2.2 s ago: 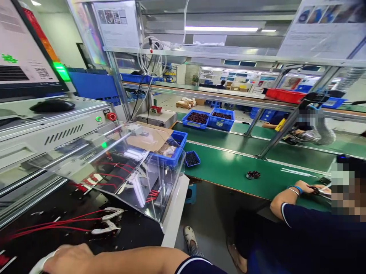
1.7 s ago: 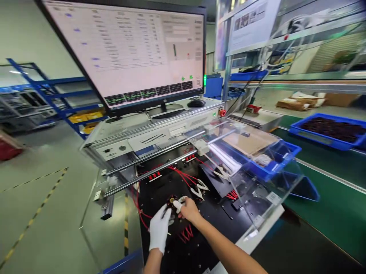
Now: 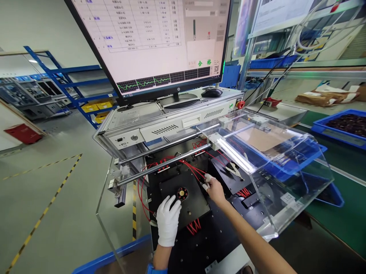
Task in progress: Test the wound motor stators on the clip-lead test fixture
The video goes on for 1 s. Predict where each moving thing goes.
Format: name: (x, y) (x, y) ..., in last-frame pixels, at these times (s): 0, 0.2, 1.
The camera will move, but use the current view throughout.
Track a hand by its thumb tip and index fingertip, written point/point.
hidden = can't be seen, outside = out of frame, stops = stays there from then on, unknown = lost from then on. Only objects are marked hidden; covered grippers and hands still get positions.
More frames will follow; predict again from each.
pair of white test clips on red leads: (208, 183) (203, 173) hidden
left hand: (177, 207)/(180, 200) (182, 205)/(184, 201) (188, 203)/(189, 200)
right hand: (203, 187)/(203, 181) (201, 181)/(201, 168) unknown

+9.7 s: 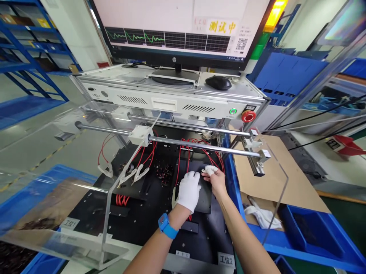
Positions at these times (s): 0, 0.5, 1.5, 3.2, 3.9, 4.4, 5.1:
copper-wound motor stator: (200, 176) (199, 177) (199, 176) (193, 179) stops
pair of white test clips on red leads: hidden hidden hidden (218, 170) (214, 199) (217, 204) (207, 186)
left hand: (198, 186)/(199, 175) (198, 186)/(199, 175) (198, 185)/(197, 170) (189, 177)/(193, 174) (189, 189)/(193, 187) (208, 201)/(210, 197) (195, 191)/(199, 189)
right hand: (205, 169)/(205, 168) (201, 171)/(202, 171) (207, 177)/(200, 171) (215, 169)/(225, 161) (209, 195)/(217, 187) (212, 195)/(217, 187) (203, 172)/(206, 172)

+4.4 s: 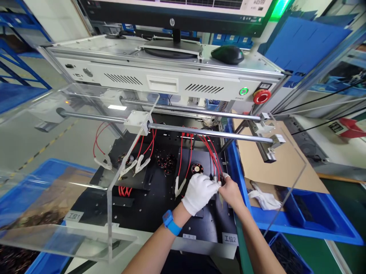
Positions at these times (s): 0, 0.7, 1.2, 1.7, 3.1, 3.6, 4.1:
pair of white test clips on red leads: (221, 190) (213, 174) (210, 175) (210, 176) (212, 174) (212, 172) (213, 169)
left hand: (214, 189)/(217, 186) (201, 180)/(204, 177) (197, 180)/(200, 174) (196, 180)/(198, 177) (208, 181)/(208, 169) (209, 179)/(206, 182) (210, 179)/(207, 180)
right hand: (217, 182)/(221, 174) (208, 160)/(211, 160) (206, 160)/(209, 160) (206, 161)/(209, 160) (210, 159)/(213, 158) (209, 159)/(214, 157) (215, 159)/(217, 158)

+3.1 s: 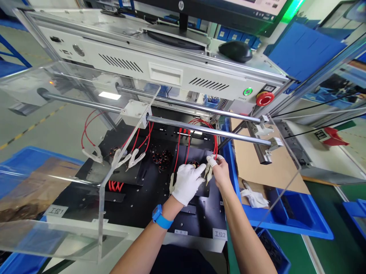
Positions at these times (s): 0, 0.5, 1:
left hand: (204, 179)/(205, 167) (205, 177)/(202, 180) (206, 177)/(203, 178)

